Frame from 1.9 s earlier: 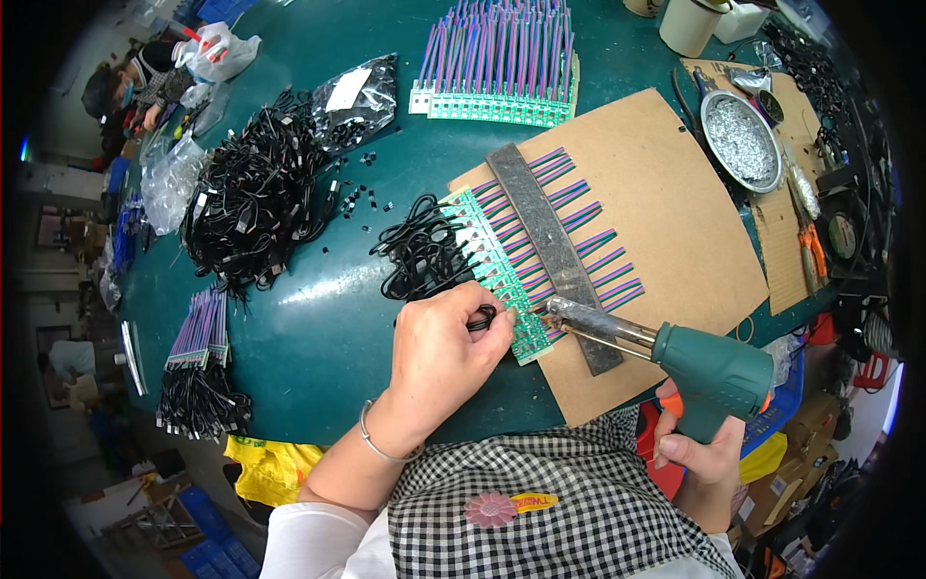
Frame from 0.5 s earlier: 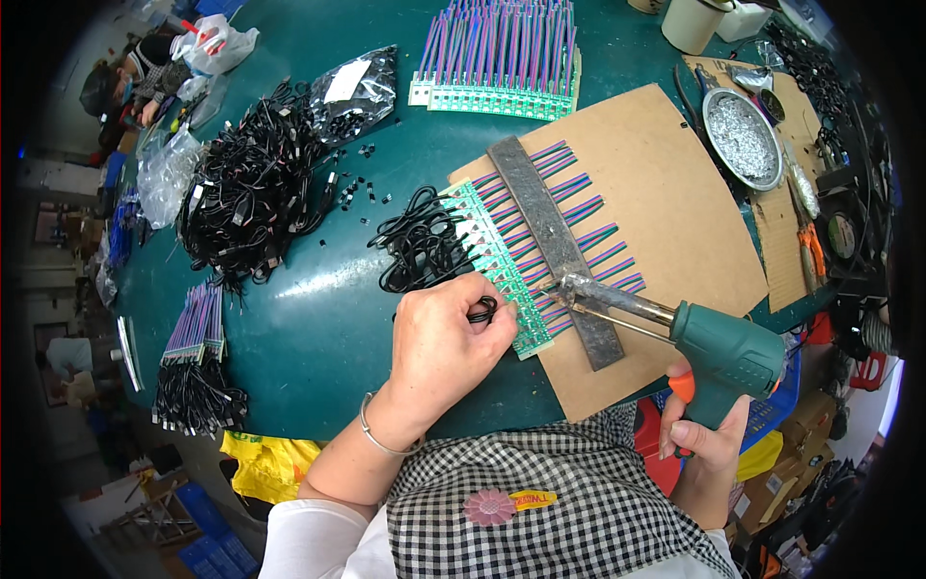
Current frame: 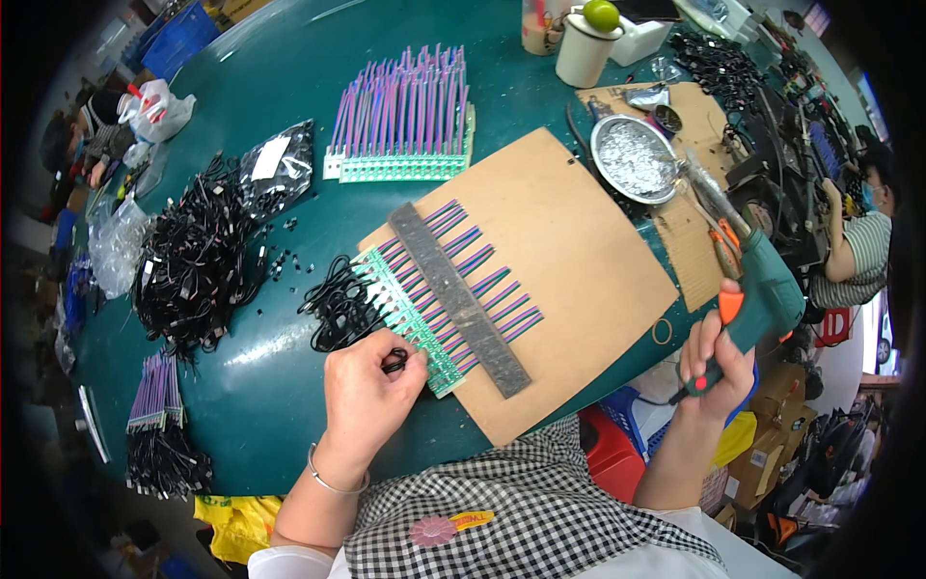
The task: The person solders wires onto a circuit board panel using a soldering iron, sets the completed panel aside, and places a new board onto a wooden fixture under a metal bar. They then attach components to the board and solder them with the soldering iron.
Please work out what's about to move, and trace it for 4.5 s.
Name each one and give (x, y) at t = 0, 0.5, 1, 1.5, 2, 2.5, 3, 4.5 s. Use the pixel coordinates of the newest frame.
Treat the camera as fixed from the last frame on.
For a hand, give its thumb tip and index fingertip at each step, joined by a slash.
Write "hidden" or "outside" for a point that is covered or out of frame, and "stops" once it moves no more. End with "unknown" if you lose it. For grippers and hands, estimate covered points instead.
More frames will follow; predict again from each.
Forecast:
green soldering gun: (762, 275) (749, 241) (703, 267) (694, 276) (656, 289) (548, 334) (585, 335) (632, 354)
coiled black USB cable: (394, 360) (375, 379) (354, 390) (354, 390) (354, 390) (354, 390) (354, 390) hidden
coiled black USB cable: hidden hidden hidden (231, 343) (264, 402) (417, 415) (423, 415) (400, 370)
coiled black USB cable: hidden hidden hidden (260, 318) (249, 338) (238, 359) stops
left hand: (417, 354)/(406, 359) (390, 384)/(379, 353) (265, 351)/(254, 339) (238, 347)/(232, 346) (236, 369)/(232, 367) (434, 402)/(427, 389) (468, 417)/(468, 412) (417, 356)/(409, 361)
right hand: (720, 336)/(716, 279) (706, 298)/(715, 260) (663, 354)/(674, 288) (651, 359)/(664, 293) (609, 384)/(622, 309) (480, 433)/(493, 346) (493, 404)/(517, 337) (589, 431)/(607, 355)

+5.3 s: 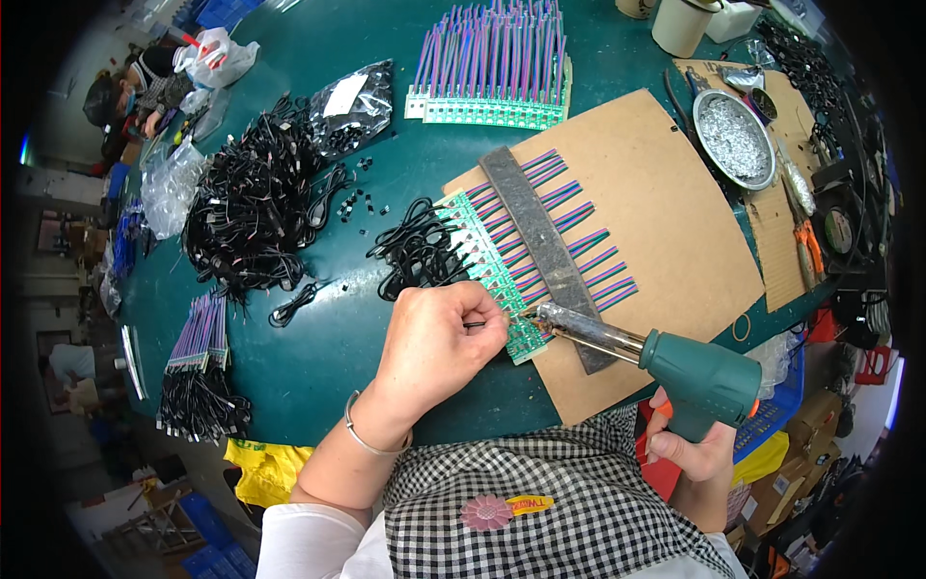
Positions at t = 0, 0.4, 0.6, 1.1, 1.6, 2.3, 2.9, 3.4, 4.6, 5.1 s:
green soldering gun: (686, 369) (684, 366) (684, 363) (699, 360) (705, 367) (681, 375) (686, 360) (711, 351) (820, 291) (725, 297)
coiled black USB cable: (475, 321) (476, 321) (476, 322) (478, 322) (478, 328) (484, 323) (484, 323) (482, 324) (432, 351) (432, 351)
coiled black USB cable: (294, 304) (294, 304) (294, 304) (294, 304) (294, 304) (294, 304) (294, 304) (294, 304) (294, 304) (306, 324)
left hand: (498, 318)/(487, 321) (496, 319)/(486, 323) (496, 320)/(486, 323) (495, 319)/(485, 322) (503, 325)/(491, 326) (505, 325)/(493, 326) (505, 325)/(493, 324) (504, 325)/(492, 323) (396, 352)/(383, 335) (324, 308)/(317, 308)
right hand: (651, 442)/(664, 394) (652, 435)/(668, 390) (651, 437)/(666, 395) (667, 434)/(680, 372) (672, 442)/(686, 377) (649, 450)/(666, 393) (658, 439)/(668, 386) (686, 428)/(694, 366) (771, 364)/(804, 302) (660, 386)/(692, 308)

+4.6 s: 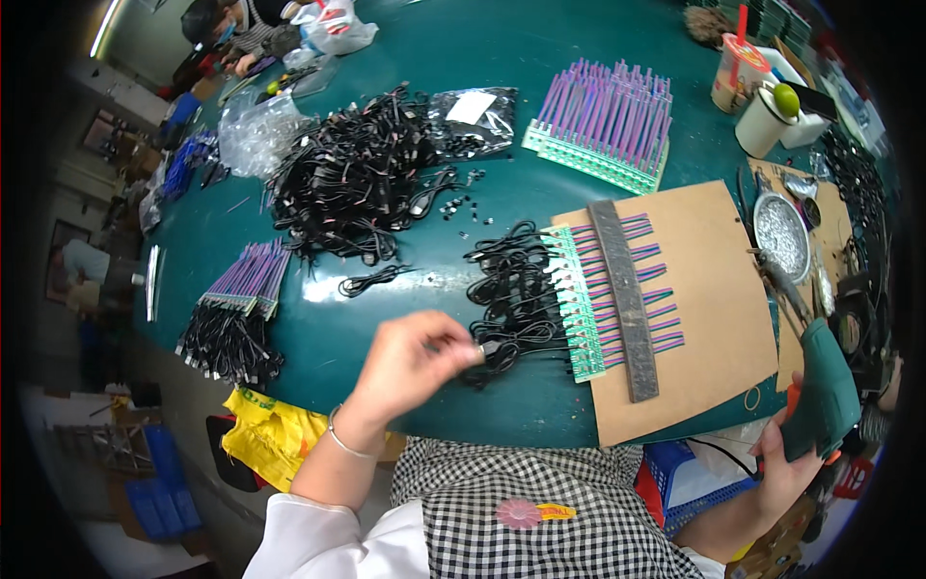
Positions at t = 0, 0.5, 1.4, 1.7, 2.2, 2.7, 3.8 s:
green soldering gun: (822, 369) (750, 357) (715, 353) (697, 351) (679, 346) (678, 344) (730, 420)
coiled black USB cable: (370, 281) (394, 299) (537, 411) (539, 406) (554, 415) (552, 411) (550, 361)
left hand: (466, 348)/(458, 330) (416, 290)/(410, 288) (582, 408)/(577, 405) (584, 407)/(578, 408) (592, 414)/(587, 407) (588, 401)/(585, 400) (570, 354)/(560, 358)
right hand: (773, 422)/(807, 378) (690, 419)/(722, 364) (636, 390)/(646, 386) (631, 405)/(645, 391) (612, 411)/(642, 367) (605, 418)/(642, 358) (686, 481)/(715, 420)

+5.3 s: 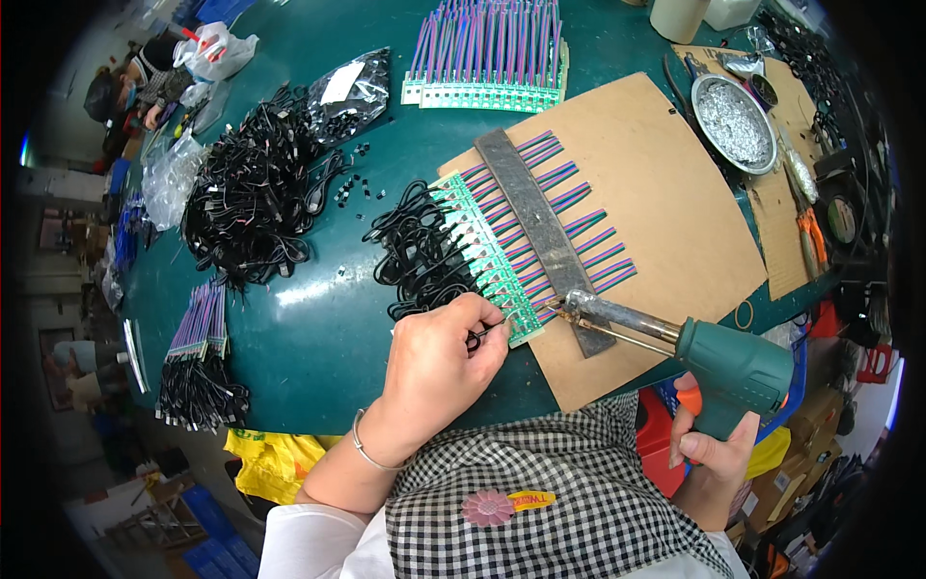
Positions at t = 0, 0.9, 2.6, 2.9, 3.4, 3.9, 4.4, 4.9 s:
green soldering gun: (718, 359) (692, 366) (774, 323) (846, 255) (819, 258) (806, 256) (794, 258) (772, 276)
coiled black USB cable: (476, 337) (487, 334) (485, 335) (475, 333) (456, 341) (450, 355) stops
coiled black USB cable: hidden hidden hidden hidden hidden (283, 256) (313, 314) (340, 307)
left hand: (503, 324)/(493, 320) (509, 324)/(499, 325) (506, 320)/(497, 323) (496, 321)/(490, 323) (469, 353)/(461, 320) (298, 278)/(297, 256) (295, 334)/(312, 317) (331, 293)/(340, 299)
right hand: (686, 439)/(705, 361) (663, 443)/(676, 391) (730, 411)/(741, 332) (814, 294)/(814, 251) (771, 321)/(783, 266) (753, 331)/(768, 267) (742, 337)/(760, 272) (700, 368)/(724, 286)

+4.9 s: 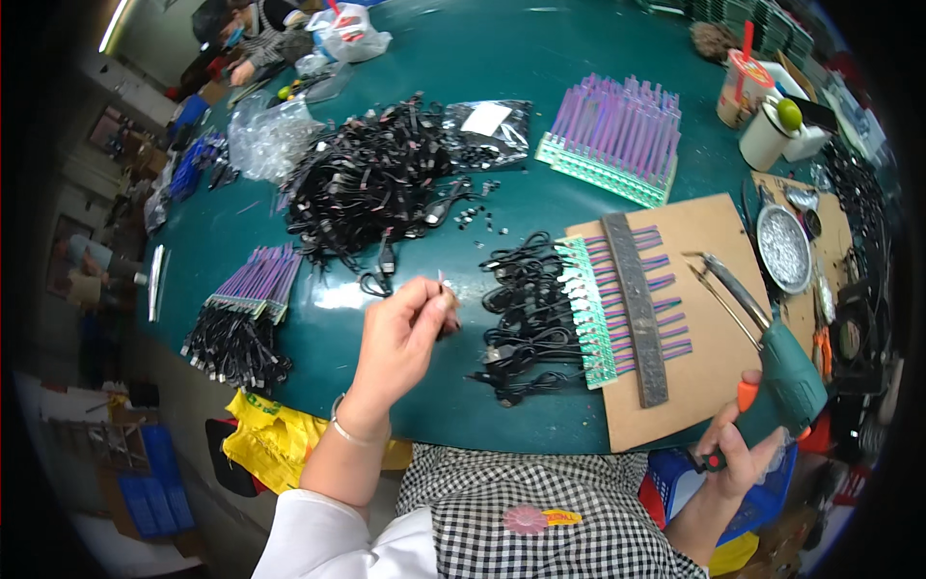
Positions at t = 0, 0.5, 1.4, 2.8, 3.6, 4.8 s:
green soldering gun: (786, 362) (700, 361) (744, 390) (734, 431) (727, 440) (735, 433)
coiled black USB cable: (447, 316) (558, 428) (553, 388) (563, 383) (568, 366) (573, 363)
left hand: (443, 301)/(448, 309) (595, 424)/(592, 426) (577, 379)/(570, 379) (579, 370)/(571, 375) stops
right hand: (726, 422)/(750, 368) (628, 423)/(665, 355) (688, 440)/(719, 385) (701, 483)/(711, 442) (691, 498)/(712, 447) (703, 488)/(716, 442)

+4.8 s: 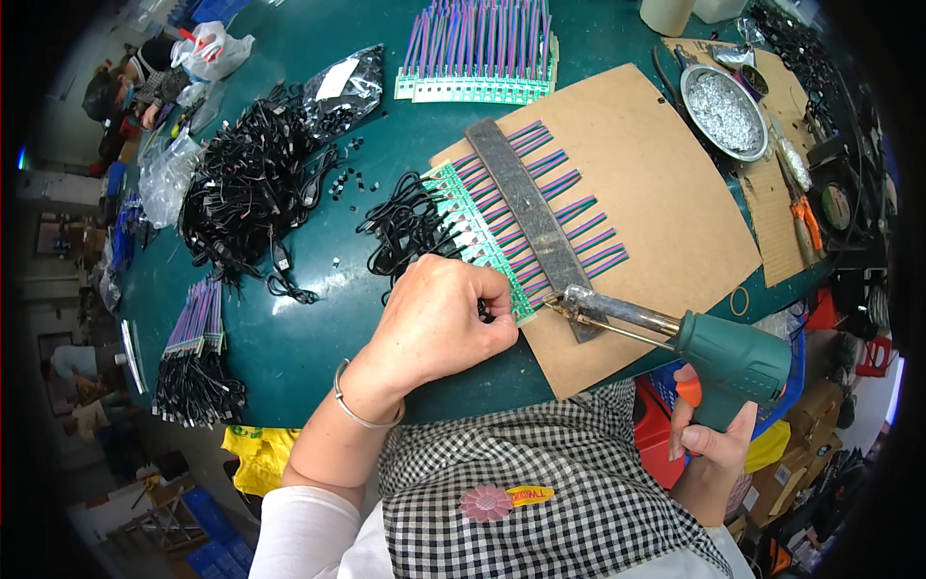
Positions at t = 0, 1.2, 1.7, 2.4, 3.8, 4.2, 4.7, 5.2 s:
green soldering gun: (719, 352) (714, 352) (747, 335) (814, 198) (690, 234) (704, 233) (690, 223) (678, 226)
green circuit board panel with ribbon wires: (482, 240) (482, 240) (482, 240) (482, 240) (420, 252) (146, 389) (187, 353) (140, 380)
flat dark metal bar: (535, 230) (535, 230) (535, 230) (535, 230) (637, 196) (646, 193) (637, 193) (636, 197)
coiled black USB cable: (485, 310) (482, 312) (464, 332) (451, 342) (426, 367) (241, 454) hidden hidden
left hand: (497, 316)/(489, 315) (496, 317)/(489, 316) (488, 334)/(479, 328) (447, 362)/(415, 315) (407, 324)/(357, 239) (195, 443)/(131, 375) (178, 373)/(153, 361) (198, 323)/(181, 299)
right hand: (690, 429)/(698, 364) (688, 431)/(699, 360) (713, 415)/(716, 348) (778, 240)/(788, 212) (663, 282)/(714, 233) (679, 274)/(730, 225) (675, 272)/(724, 213) (661, 274)/(704, 228)

